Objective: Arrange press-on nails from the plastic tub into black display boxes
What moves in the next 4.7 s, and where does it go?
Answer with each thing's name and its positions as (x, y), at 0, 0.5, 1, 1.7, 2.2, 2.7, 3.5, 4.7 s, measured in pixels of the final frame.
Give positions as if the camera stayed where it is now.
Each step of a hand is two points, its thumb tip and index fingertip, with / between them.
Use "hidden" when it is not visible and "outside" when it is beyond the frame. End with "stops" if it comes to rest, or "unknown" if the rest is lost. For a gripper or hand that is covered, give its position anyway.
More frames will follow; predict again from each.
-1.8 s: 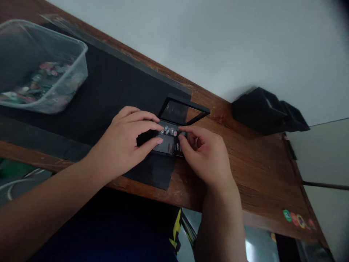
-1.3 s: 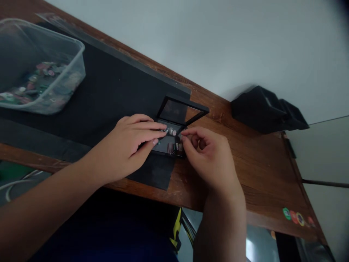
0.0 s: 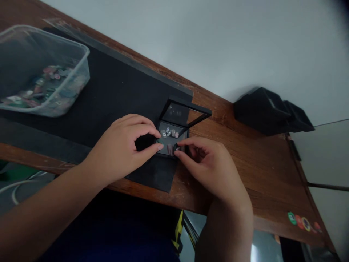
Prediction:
left hand: (159, 143)/(160, 137) (160, 143)/(162, 139) (162, 145)/(160, 147) (162, 147)/(167, 140) (166, 152)/(171, 134) (169, 145)/(170, 130) (164, 139)/(164, 135) (161, 134)/(167, 131)
right hand: (179, 152)/(176, 146) (176, 152)/(172, 147) (175, 152)/(172, 143) (177, 149)/(176, 143) (176, 151)/(176, 141) (177, 152)/(178, 140) (178, 149)/(178, 145) (178, 148)/(177, 135)

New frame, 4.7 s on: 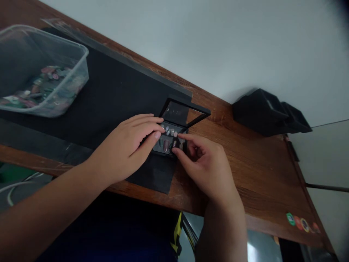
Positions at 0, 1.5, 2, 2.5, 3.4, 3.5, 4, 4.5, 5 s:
mauve press-on nail: (166, 146) (166, 146) (166, 146) (166, 146) (166, 146) (166, 146) (166, 146) (164, 145) (161, 134)
left hand: (160, 134)/(166, 132) (161, 143)/(163, 130) (161, 145)/(165, 133) (160, 145)/(166, 132) (159, 148)/(163, 129) (159, 148)/(163, 130) (157, 149)/(165, 130) (160, 159)/(170, 152) (158, 153)/(167, 141)
right hand: (177, 148)/(176, 136) (173, 147)/(172, 149) (174, 148)/(167, 143) (181, 146)/(174, 142) (177, 153)/(178, 146) (178, 152)/(178, 145) (179, 151)/(176, 142) stops

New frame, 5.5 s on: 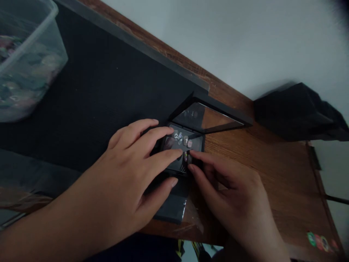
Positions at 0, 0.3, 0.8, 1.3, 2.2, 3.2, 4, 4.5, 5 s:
dark green press-on nail: (181, 160) (181, 165) hidden hidden (188, 176) (192, 190) (189, 187) (193, 186) (189, 181)
left hand: (169, 173)/(182, 152) (168, 174)/(182, 159) (169, 176)/(183, 159) (169, 172)/(180, 169) (182, 178)/(186, 185) (188, 198)/(199, 201) (181, 195)/(198, 207) (181, 195)/(202, 211) (183, 194)/(189, 206)
right hand: (194, 168)/(189, 154) (193, 167)/(188, 154) (193, 167)/(188, 154) (193, 166)/(187, 154) (194, 167)/(190, 152) (187, 200)/(191, 194) (194, 194)/(191, 188) (194, 192)/(198, 190) (192, 193)/(190, 182)

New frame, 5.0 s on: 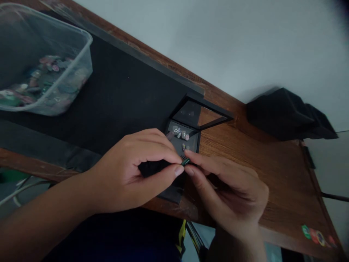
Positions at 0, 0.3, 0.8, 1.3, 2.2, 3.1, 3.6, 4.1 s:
dark green press-on nail: (185, 162) (183, 164) (181, 163) (180, 163) (182, 170) (179, 141) hidden hidden
left hand: (180, 168)/(184, 176) (178, 168)/(182, 174) (174, 168)/(176, 178) (174, 166)/(173, 179) (179, 175)/(173, 186) (155, 134)/(160, 129) (152, 134)/(157, 134) (155, 135)/(159, 137)
right hand: (187, 170)/(184, 155) (185, 172)/(181, 156) (184, 170)/(182, 159) (185, 171)/(181, 157) (183, 176)/(180, 161) (182, 148)/(179, 138) (178, 145)/(173, 136) (176, 150)/(170, 143)

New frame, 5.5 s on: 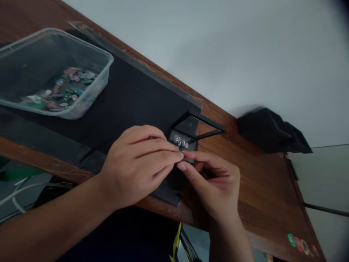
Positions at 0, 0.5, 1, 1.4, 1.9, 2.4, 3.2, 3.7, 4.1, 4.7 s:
light green press-on nail: hidden hidden (179, 158) (180, 153) (179, 155) (181, 154) (176, 145) (174, 145) (176, 148) (174, 151)
left hand: (174, 156)/(182, 160) (174, 153)/(183, 160) (176, 153)/(184, 157) (174, 154)/(180, 150) (176, 155)/(180, 155) (177, 156)/(185, 153) (176, 148)/(179, 140) (175, 148)/(179, 143) (177, 150)/(177, 145) (178, 153)/(178, 142)
right hand: (178, 164)/(182, 156) (177, 162)/(179, 157) (179, 163)/(179, 155) (182, 159)/(182, 152) (177, 163)/(177, 158) (177, 164)/(179, 163) (184, 158)/(179, 148) (172, 166)/(169, 158) (187, 167)/(182, 155) (199, 162)/(193, 152)

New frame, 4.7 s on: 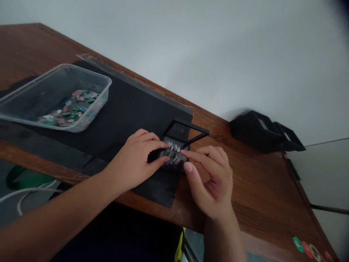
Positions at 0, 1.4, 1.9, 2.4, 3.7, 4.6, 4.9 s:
black display box with hinged lid: (176, 148) (176, 148) (176, 148) (174, 152) (170, 153) (172, 157) (171, 160)
left hand: (169, 156)/(170, 146) (171, 161)/(171, 146) (169, 172)/(162, 129) (166, 167)/(164, 135) (173, 169)/(167, 136) (173, 169)/(167, 142) (171, 170)/(167, 145)
right hand: (185, 161)/(180, 153) (190, 155)/(183, 152) (239, 151)/(239, 122) (229, 152)/(203, 135) (180, 152)/(185, 137) (181, 155)/(185, 150) (187, 152)/(190, 150)

